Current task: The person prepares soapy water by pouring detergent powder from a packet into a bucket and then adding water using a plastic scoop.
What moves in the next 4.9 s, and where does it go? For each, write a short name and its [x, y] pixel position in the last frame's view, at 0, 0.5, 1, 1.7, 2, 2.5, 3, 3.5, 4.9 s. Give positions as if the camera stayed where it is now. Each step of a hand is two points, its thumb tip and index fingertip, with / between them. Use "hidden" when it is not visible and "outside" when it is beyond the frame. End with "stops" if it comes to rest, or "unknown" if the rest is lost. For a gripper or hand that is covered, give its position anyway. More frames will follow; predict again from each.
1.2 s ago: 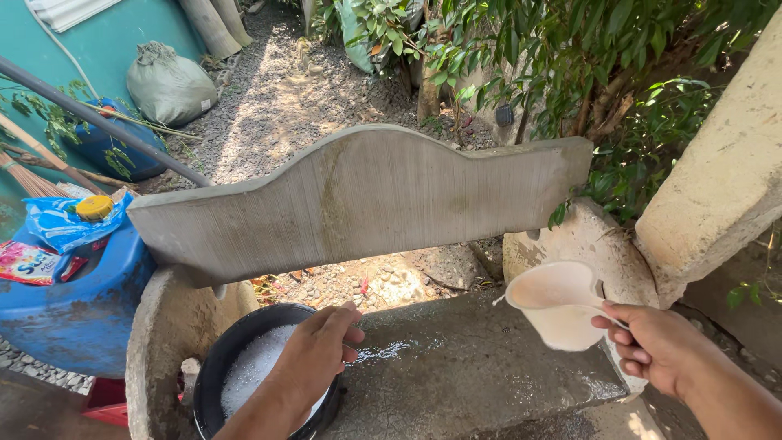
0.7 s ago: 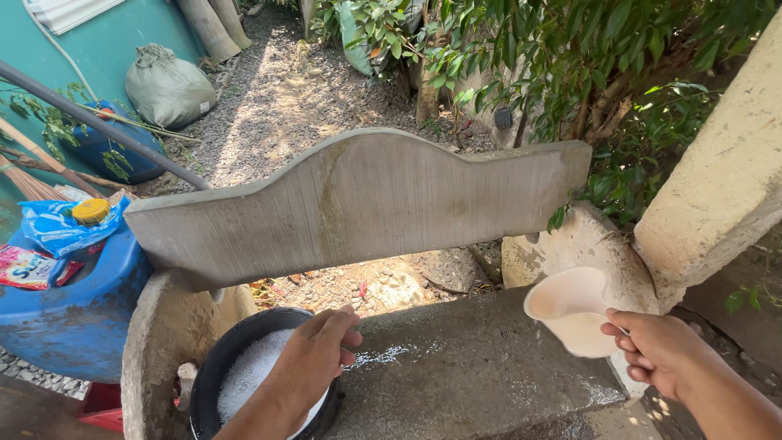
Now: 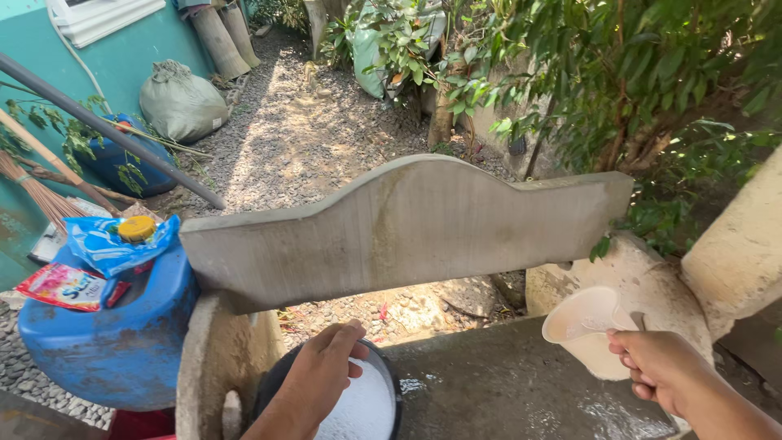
white plastic water scoop: [591, 331] [431, 214] [512, 291] [345, 253] [373, 317] [385, 385] [399, 390] [373, 395] [477, 265]
left hand: [354, 324]/[364, 337] [274, 319]/[290, 326] [256, 324]/[276, 333] [218, 342]/[240, 360] [215, 364]/[238, 376] outside outside [166, 423]/[194, 436] [349, 306]/[361, 319]
right hand: [610, 330]/[615, 350] [451, 215]/[452, 226] [532, 294]/[534, 312] [390, 249]/[386, 265] [408, 336]/[412, 345] [398, 422]/[411, 420] [391, 439]/[408, 435] [423, 421]/[413, 439] [528, 305]/[507, 313]

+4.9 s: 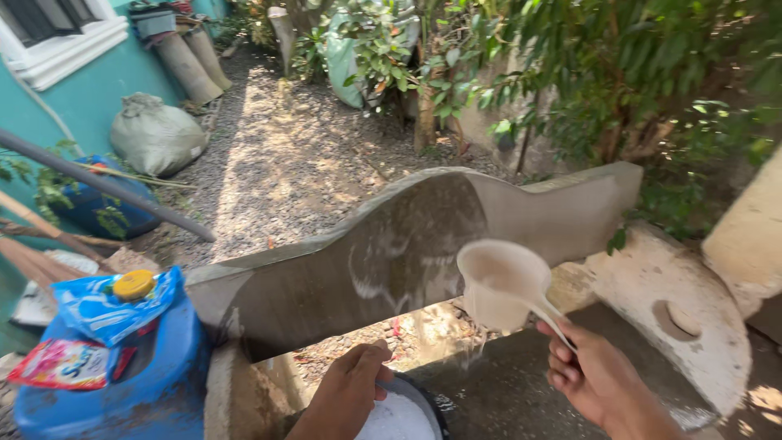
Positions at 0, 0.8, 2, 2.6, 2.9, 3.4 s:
white plastic water scoop: [502, 284] [567, 270] [537, 308] [421, 408] [435, 431] [388, 432]
left hand: [378, 351]/[390, 361] [393, 343]/[404, 354] [356, 362]/[369, 366] [274, 424]/[296, 423] outside outside
right hand: [564, 321]/[541, 332] [593, 300]/[579, 310] [568, 330]/[568, 340] [448, 439]/[453, 436] outside outside/[395, 438]

